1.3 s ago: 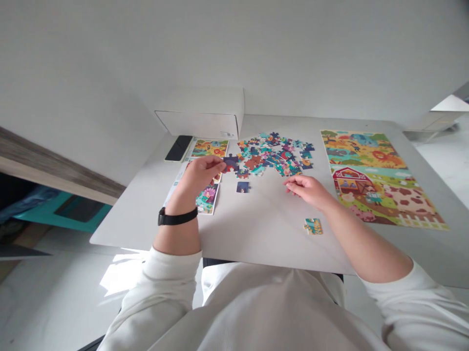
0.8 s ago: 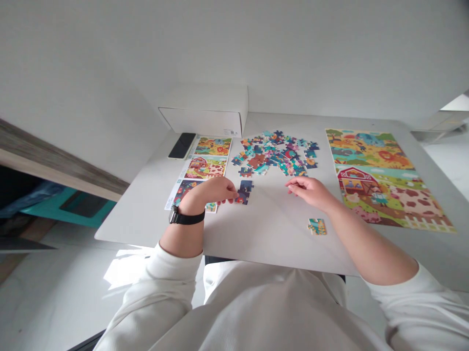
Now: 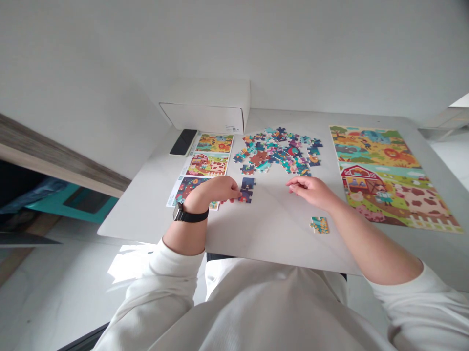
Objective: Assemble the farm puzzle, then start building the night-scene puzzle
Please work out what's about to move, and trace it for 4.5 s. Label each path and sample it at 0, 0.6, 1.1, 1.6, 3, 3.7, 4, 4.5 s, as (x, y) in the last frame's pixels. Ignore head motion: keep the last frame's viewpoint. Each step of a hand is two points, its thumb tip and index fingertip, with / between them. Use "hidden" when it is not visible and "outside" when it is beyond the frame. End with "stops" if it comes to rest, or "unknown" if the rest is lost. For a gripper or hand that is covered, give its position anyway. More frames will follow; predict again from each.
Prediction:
left hand: (240, 198)/(233, 202) (240, 196)/(233, 201) (236, 203)/(230, 207) (235, 202)/(230, 206) (235, 203)/(233, 195) (239, 207)/(239, 205) (241, 206)/(241, 203) (243, 201)/(246, 198)

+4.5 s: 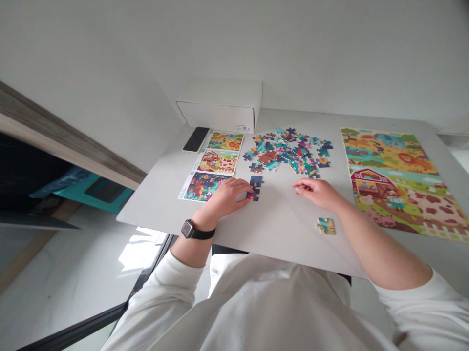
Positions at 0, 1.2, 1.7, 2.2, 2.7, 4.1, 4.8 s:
left hand: (250, 197)/(253, 195) (251, 196)/(258, 191) (250, 196)/(259, 188) (226, 183)/(228, 171) (250, 194)/(249, 184) (250, 195)/(251, 189) (247, 193)/(250, 194)

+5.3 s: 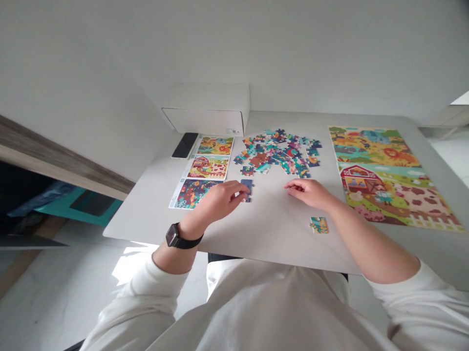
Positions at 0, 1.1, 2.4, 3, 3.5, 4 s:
blue and turquoise puzzle piece: (313, 152) (313, 152) (307, 148) (284, 188) stops
left hand: (244, 194)/(249, 195) (250, 184)/(252, 183) (279, 210)/(287, 208) (277, 190)/(275, 196) (280, 194)/(276, 200) (279, 194)/(276, 200)
right hand: (288, 192)/(284, 190) (313, 166)/(309, 162) (304, 149)/(311, 156) (288, 185)/(290, 194) stops

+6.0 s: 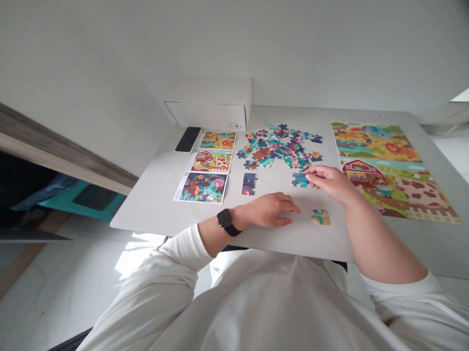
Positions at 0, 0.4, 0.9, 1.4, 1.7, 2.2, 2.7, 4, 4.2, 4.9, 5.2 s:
blue and turquoise puzzle piece: (300, 179) (304, 182) (304, 182) (306, 180) (306, 179) (307, 180) (312, 186) (310, 186) stops
left hand: (292, 222)/(302, 216) (297, 226)/(309, 217) (305, 238)/(314, 221) (309, 239)/(317, 222) (307, 239)/(318, 223) (310, 231)/(316, 219) (306, 237)/(318, 223) (304, 237)/(314, 225) (303, 236)/(315, 225) (297, 220)/(309, 214) (294, 215)/(304, 210)
right hand: (302, 176)/(302, 177) (306, 178)/(305, 179) (306, 178)/(306, 179) (307, 177)/(307, 178) (307, 177)/(307, 178) (307, 177)/(308, 179) (314, 184)/(312, 183) (310, 188)/(311, 183) (311, 189)/(311, 182) (314, 176)/(310, 170) (315, 176)/(308, 173)

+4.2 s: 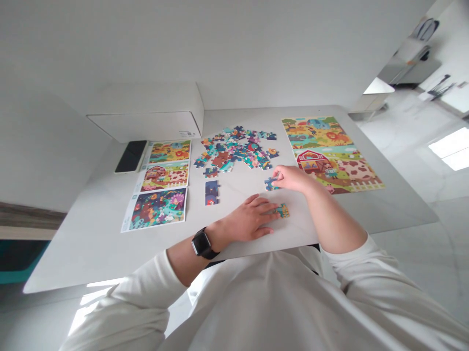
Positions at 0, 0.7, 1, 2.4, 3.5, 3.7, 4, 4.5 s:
teal puzzle piece with yellow-orange pattern: hidden (265, 165) (266, 167) (256, 180) (255, 182) stops
left hand: (273, 233)/(282, 219) (264, 219)/(274, 210) (260, 215)/(269, 208) (250, 188)/(249, 192) (251, 191)/(249, 194) stops
right hand: (274, 185)/(273, 179) (274, 172)/(270, 167) (276, 172)/(269, 170) (258, 176)/(261, 175) (257, 177)/(256, 174) (258, 176)/(256, 172) (257, 175)/(260, 174) (269, 177)/(267, 172)

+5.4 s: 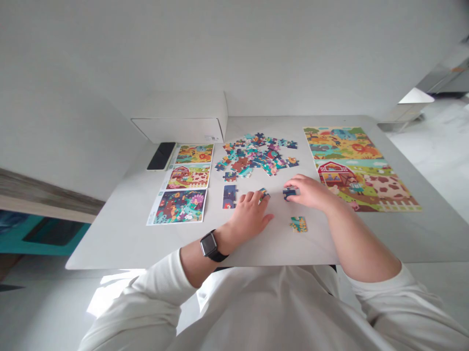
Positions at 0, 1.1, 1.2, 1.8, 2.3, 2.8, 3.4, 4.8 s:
teal puzzle piece with yellow-orange pattern: (264, 194) (262, 185) stops
teal puzzle piece with pink flower: hidden (282, 163) (282, 163) (288, 171) (290, 172) (290, 172) (274, 184) (265, 221)
left hand: (271, 215)/(270, 199) (268, 211)/(271, 196) (268, 211)/(272, 195) (269, 211)/(272, 196) (271, 212)/(273, 196) (273, 212)/(277, 199) (265, 189)/(261, 193) (257, 217)/(253, 224)
right hand: (287, 198)/(283, 190) (295, 176)/(291, 171) (292, 173)/(287, 167) (286, 176)/(288, 168) (292, 178)/(294, 170) (289, 173)/(295, 171) (277, 185)/(277, 183) (284, 181)/(286, 187)

